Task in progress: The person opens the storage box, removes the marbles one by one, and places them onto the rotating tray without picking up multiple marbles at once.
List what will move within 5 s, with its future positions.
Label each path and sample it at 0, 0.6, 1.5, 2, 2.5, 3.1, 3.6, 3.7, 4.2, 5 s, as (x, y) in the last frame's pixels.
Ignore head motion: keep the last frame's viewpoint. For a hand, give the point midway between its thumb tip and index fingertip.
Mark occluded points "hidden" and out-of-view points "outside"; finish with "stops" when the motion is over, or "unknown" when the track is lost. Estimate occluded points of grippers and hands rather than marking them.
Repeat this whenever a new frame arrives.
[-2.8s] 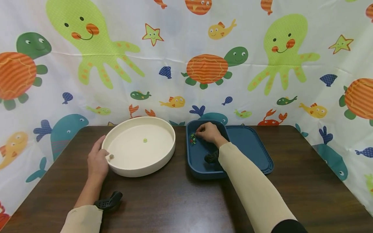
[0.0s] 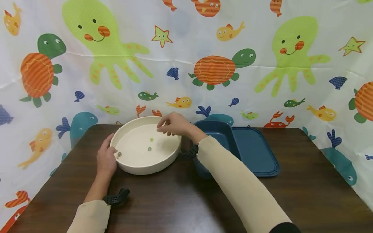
green glass marble: hidden hidden hidden hidden hidden (196, 128) (172, 129) (167, 131) (153, 142) (152, 147)
right hand: (148, 130) (187, 130) (190, 136) (189, 137) (189, 136) (185, 128) (162, 130) (159, 131) (144, 141) (141, 144)

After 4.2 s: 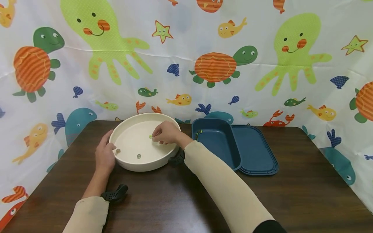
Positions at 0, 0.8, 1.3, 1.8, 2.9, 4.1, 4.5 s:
green glass marble: (153, 139) (151, 144) (127, 144) stops
blue-green glass marble: hidden hidden hidden hidden (198, 145) (148, 140) (145, 142)
right hand: (143, 139) (140, 141) (170, 128) (188, 141) (186, 143) (139, 137) (135, 139)

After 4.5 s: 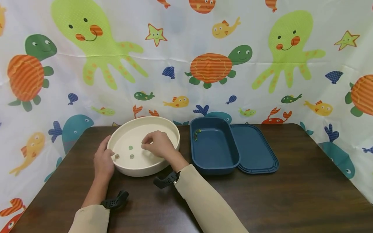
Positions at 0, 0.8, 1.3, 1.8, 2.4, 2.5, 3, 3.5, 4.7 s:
gray-green glass marble: hidden hidden hidden hidden hidden hidden (197, 139) (197, 130) (147, 143)
right hand: (133, 144) (135, 145) (167, 130) (183, 130) (183, 136) (184, 136) (184, 139) (184, 129) (137, 142)

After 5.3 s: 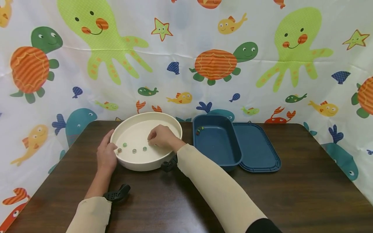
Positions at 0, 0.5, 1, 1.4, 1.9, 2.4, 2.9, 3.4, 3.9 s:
gray-green glass marble: (150, 143) (133, 146) stops
red glass marble: hidden hidden hidden hidden hidden (194, 124) (191, 117) (174, 127) (151, 145)
right hand: (139, 142) (151, 125) (181, 121) (188, 129) (186, 132) (187, 129) (183, 120) (161, 127) (140, 143)

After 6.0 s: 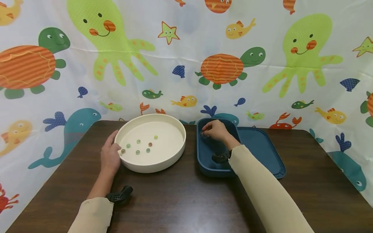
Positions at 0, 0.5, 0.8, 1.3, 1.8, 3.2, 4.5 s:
light green glass marble: hidden hidden hidden (202, 137) (204, 131) (154, 143) (154, 144)
right hand: (191, 132) (191, 135) (190, 136) (190, 136) (192, 131) (144, 142) (189, 121)

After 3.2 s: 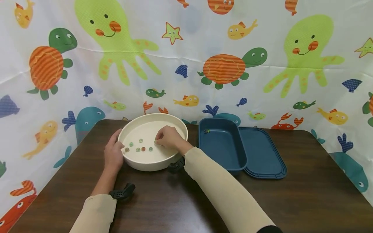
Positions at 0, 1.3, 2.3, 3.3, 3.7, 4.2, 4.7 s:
dark swirled glass marble: hidden hidden (205, 135) (202, 126) (185, 127) (163, 133) (151, 139)
right hand: (146, 141) (191, 121) (193, 134) (189, 125) (173, 125) (152, 132) (141, 137)

